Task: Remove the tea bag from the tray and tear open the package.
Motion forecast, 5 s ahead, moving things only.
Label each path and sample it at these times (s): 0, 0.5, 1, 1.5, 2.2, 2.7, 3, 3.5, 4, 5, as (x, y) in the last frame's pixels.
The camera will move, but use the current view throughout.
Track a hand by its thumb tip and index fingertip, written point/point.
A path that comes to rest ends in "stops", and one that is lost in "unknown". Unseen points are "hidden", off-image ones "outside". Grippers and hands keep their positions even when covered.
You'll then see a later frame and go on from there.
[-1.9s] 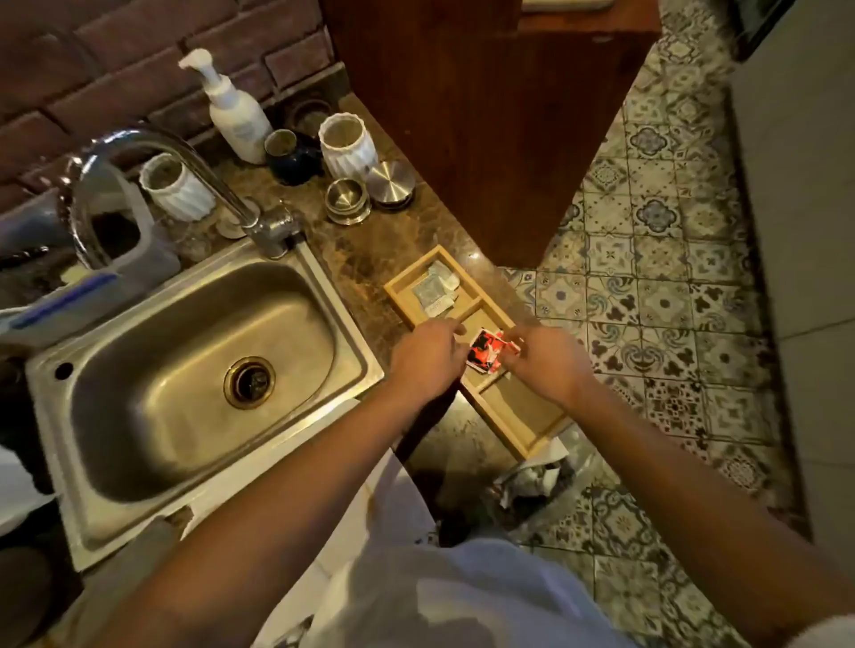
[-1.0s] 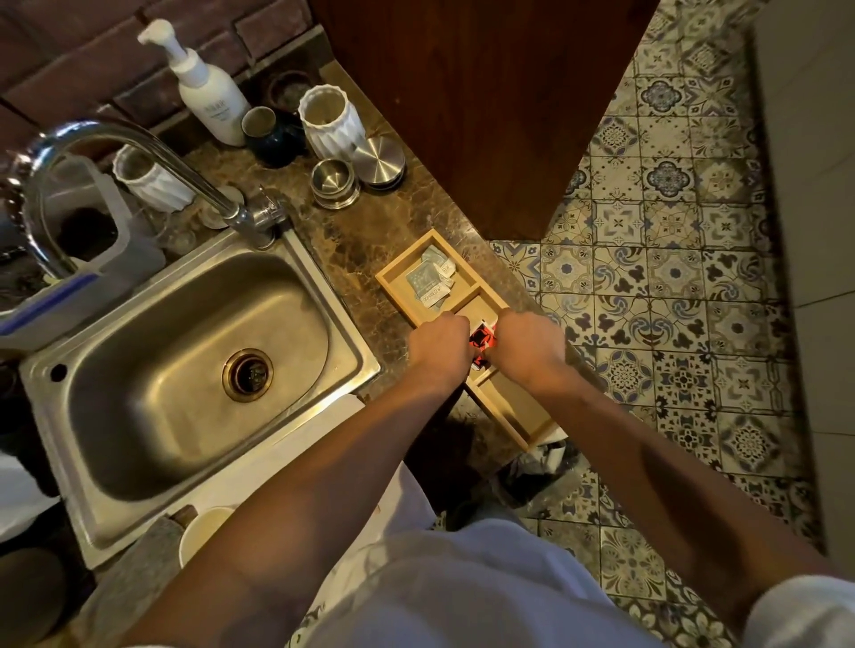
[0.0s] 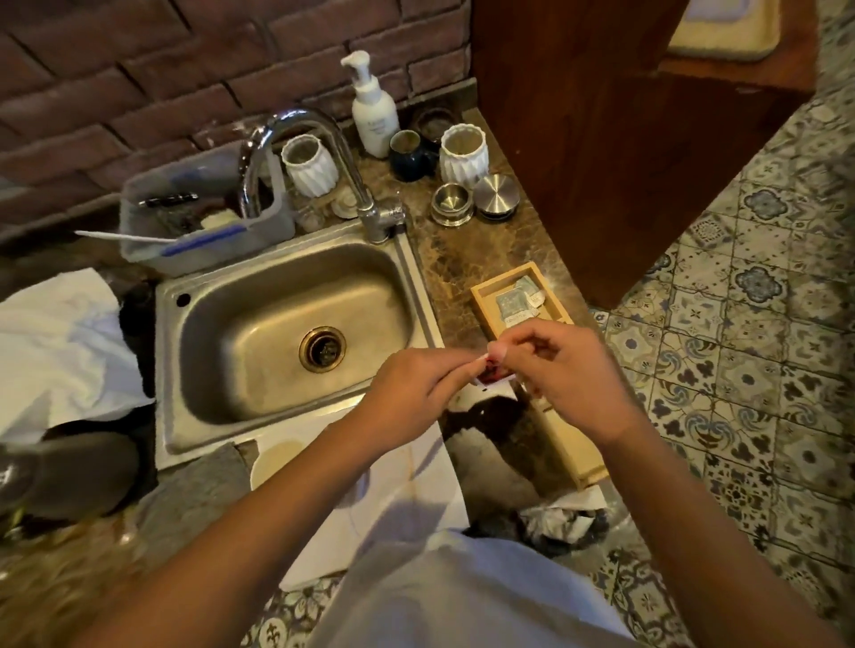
red and black tea packet: (494, 370) (340, 446) (128, 577) (35, 644) (99, 577) (124, 550) (109, 538) (131, 540) (111, 555) (129, 536)
left hand: (479, 362)/(492, 357) (312, 432)/(340, 407) (90, 543)/(113, 540) (7, 597)/(35, 592) (55, 549)/(70, 545) (91, 518)/(113, 512) (117, 526)/(138, 520) (99, 512)/(115, 514) (96, 512)/(121, 531) (115, 520)/(134, 510)
right hand: (494, 348)/(491, 349) (337, 413)/(333, 415) (146, 546)/(156, 543) (53, 610)/(39, 610) (132, 553)/(151, 563) (146, 534)/(157, 527) (144, 535)/(146, 535) (158, 523)/(165, 518) (124, 541)/(154, 546) (152, 517)/(162, 519)

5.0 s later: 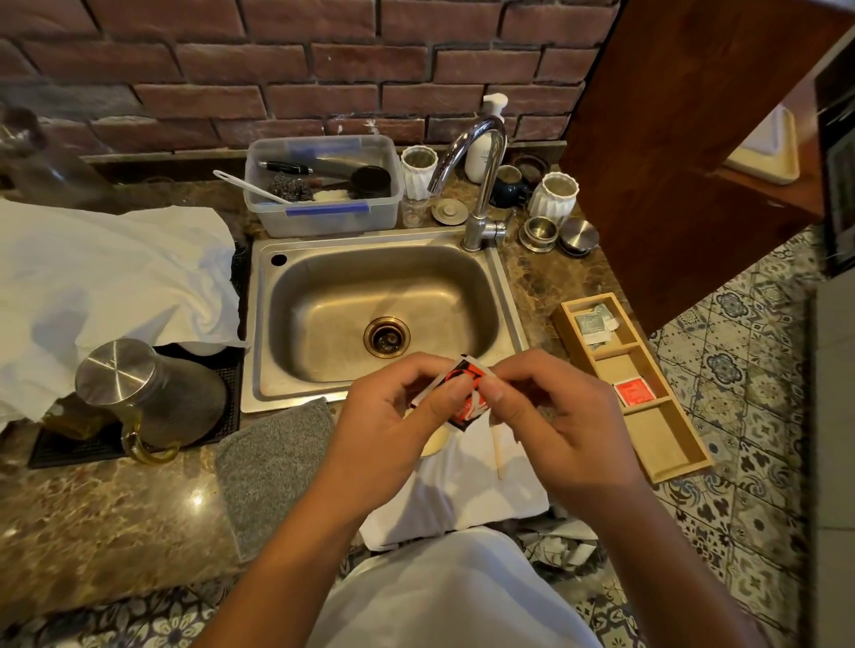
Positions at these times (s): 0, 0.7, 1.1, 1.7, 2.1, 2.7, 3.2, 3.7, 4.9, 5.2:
red and black tea packet: (461, 395) (457, 454) (458, 459) (446, 440) (448, 439) (454, 454) (459, 434) (447, 405) (431, 399) (422, 392)
left hand: (465, 376)/(477, 372) (468, 404)/(478, 433) (469, 407)/(480, 436) (469, 398)/(465, 436) (454, 390)/(463, 419) (470, 426)/(470, 444) (467, 407)/(477, 432) (468, 411)/(480, 425) (454, 408)/(450, 447) (453, 408)/(451, 443)
right hand: (487, 382)/(479, 390) (481, 417)/(482, 425) (483, 413)/(478, 427) (470, 406)/(468, 412) (474, 416)/(480, 428) (479, 441)/(489, 454) (485, 410)/(475, 426) (485, 404)/(480, 413) (463, 430)/(471, 440) (464, 430)/(473, 432)

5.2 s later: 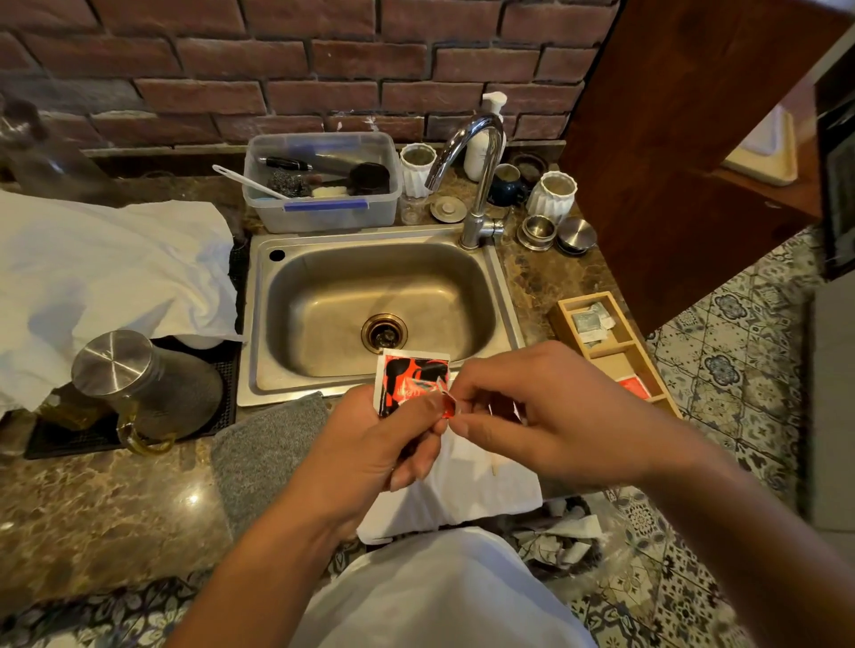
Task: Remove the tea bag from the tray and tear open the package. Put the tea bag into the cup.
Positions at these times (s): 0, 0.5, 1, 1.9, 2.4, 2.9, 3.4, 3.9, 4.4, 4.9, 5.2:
red and black tea packet: (413, 382) (410, 382) (403, 389) (429, 381) (448, 399) (453, 395) (460, 399) (451, 419) (465, 413) (433, 421) (422, 447)
small red wrapper strip: hidden (458, 383) (441, 399) (543, 367) (563, 429) (573, 427) hidden hidden hidden (567, 428) (567, 428)
left hand: (442, 398)/(440, 432) (442, 386)/(445, 424) (444, 400)/(439, 425) (436, 366)/(454, 415) (449, 384)/(475, 430) (455, 378)/(455, 430) (452, 378)/(445, 439) (461, 395)/(433, 463) (431, 402)/(452, 422) (428, 426)/(433, 444) (415, 440)/(414, 477)
right hand: (454, 420)/(462, 422) (451, 405)/(452, 419) (445, 404)/(445, 412) (523, 380)/(519, 399) (559, 427)/(562, 438) (564, 435)/(567, 451) (498, 389)/(485, 356) (472, 409)/(460, 393) (482, 403)/(477, 399) (444, 420)/(442, 420) (430, 447)/(440, 465)

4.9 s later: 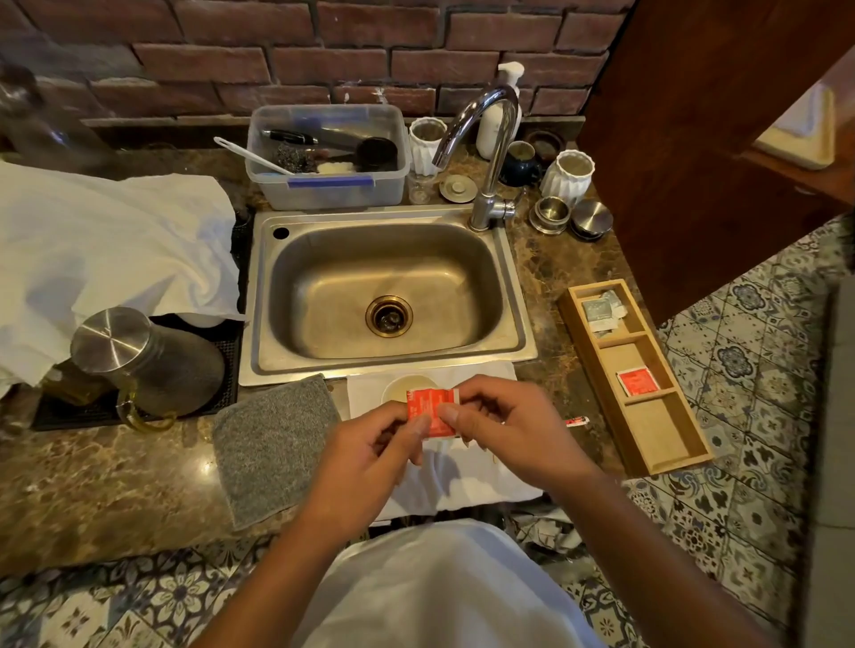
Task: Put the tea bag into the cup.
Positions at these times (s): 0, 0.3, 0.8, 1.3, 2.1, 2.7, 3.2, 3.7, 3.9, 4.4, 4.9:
red and black tea packet: (432, 412) (421, 436) (420, 446) (421, 447) (421, 441) (420, 437) (419, 429) (415, 425) (413, 423) (419, 427) (416, 431)
left hand: (426, 417)/(431, 435) (414, 429)/(411, 467) (412, 438)/(413, 471) (413, 437)/(416, 470) (413, 433)/(412, 467) (414, 428)/(412, 464) (415, 428)/(414, 459) (408, 419)/(410, 453) (405, 417)/(411, 451) (410, 425)/(419, 449) (411, 431)/(417, 455)
right hand: (443, 411)/(441, 411) (428, 436)/(438, 455) (425, 440)/(431, 465) (426, 441)/(432, 466) (425, 436)/(428, 459) (424, 431)/(429, 455) (422, 424)/(433, 453) (421, 426)/(433, 455) (421, 421)/(434, 450) (429, 419)/(436, 440) (425, 425)/(439, 449)

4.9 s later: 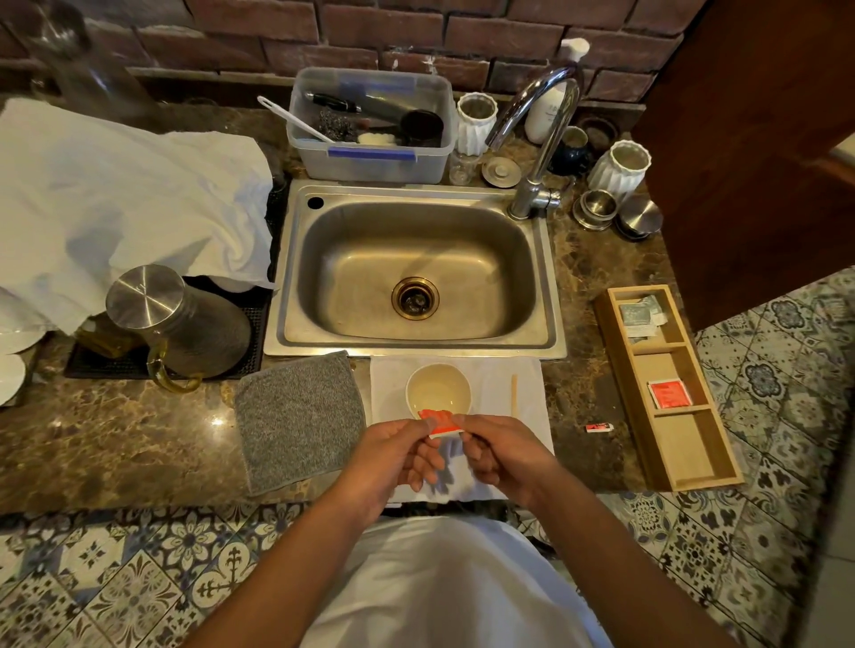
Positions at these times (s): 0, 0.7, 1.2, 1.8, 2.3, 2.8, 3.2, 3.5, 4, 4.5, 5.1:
red and black tea packet: (441, 422) (439, 423) (438, 426) (437, 419) (445, 434) (449, 428) (475, 433) (547, 453) (629, 455) (626, 440) (603, 440)
left hand: (436, 422)/(440, 447) (433, 426)/(437, 449) (432, 424)/(435, 446) (431, 417)/(430, 433) (432, 421)/(436, 441) (441, 418)/(441, 434) (456, 427)/(465, 422) (531, 439)/(532, 456) (614, 437)/(611, 453) (603, 426)/(608, 435) (589, 424)/(585, 435)
right hand: (450, 417)/(463, 444) (450, 426)/(459, 453) (444, 427)/(453, 451) (447, 417)/(442, 429) (451, 416)/(446, 443) (458, 416)/(448, 414) (486, 431)/(469, 416) (554, 446)/(543, 450) (638, 459)/(641, 482) (634, 457)/(626, 473) (607, 452)/(603, 471)

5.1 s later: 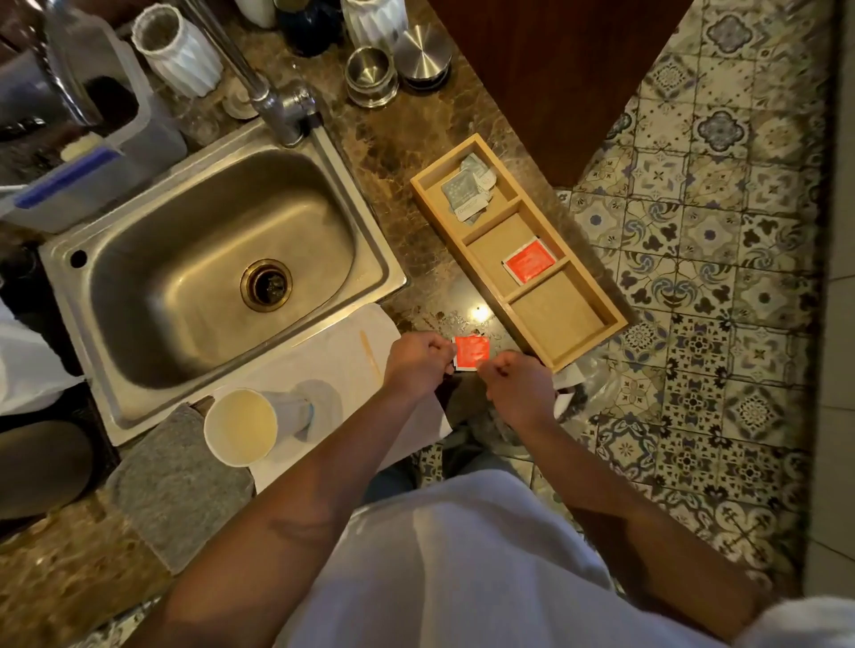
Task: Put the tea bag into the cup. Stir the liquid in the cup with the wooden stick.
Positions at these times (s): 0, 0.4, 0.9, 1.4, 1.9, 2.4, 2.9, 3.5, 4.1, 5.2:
red and black tea packet: (472, 353) (471, 352) (473, 354) (463, 358) (453, 363) (453, 363) (453, 363) (453, 363) (453, 363) hidden
wooden stir stick: (370, 355) (370, 355) (370, 355) (370, 355) (370, 355) (367, 354) (367, 359) (187, 393) (206, 443) (173, 407)
left hand: (453, 343)/(455, 355) (451, 345)/(450, 357) (460, 341)/(447, 356) (331, 354)/(341, 347) (191, 437)/(184, 418) (212, 435)/(211, 426) (219, 436)/(219, 431) (220, 437)/(212, 432) (218, 434)/(217, 424) (148, 439)/(162, 433)
right hand: (484, 360)/(487, 381) (483, 363)/(490, 383) (480, 363)/(495, 377) (401, 338)/(414, 323) (349, 369)/(368, 343) (362, 368)/(378, 349) (353, 342)/(370, 341) (198, 371)/(186, 381) (138, 374)/(182, 411) (187, 374)/(189, 373)

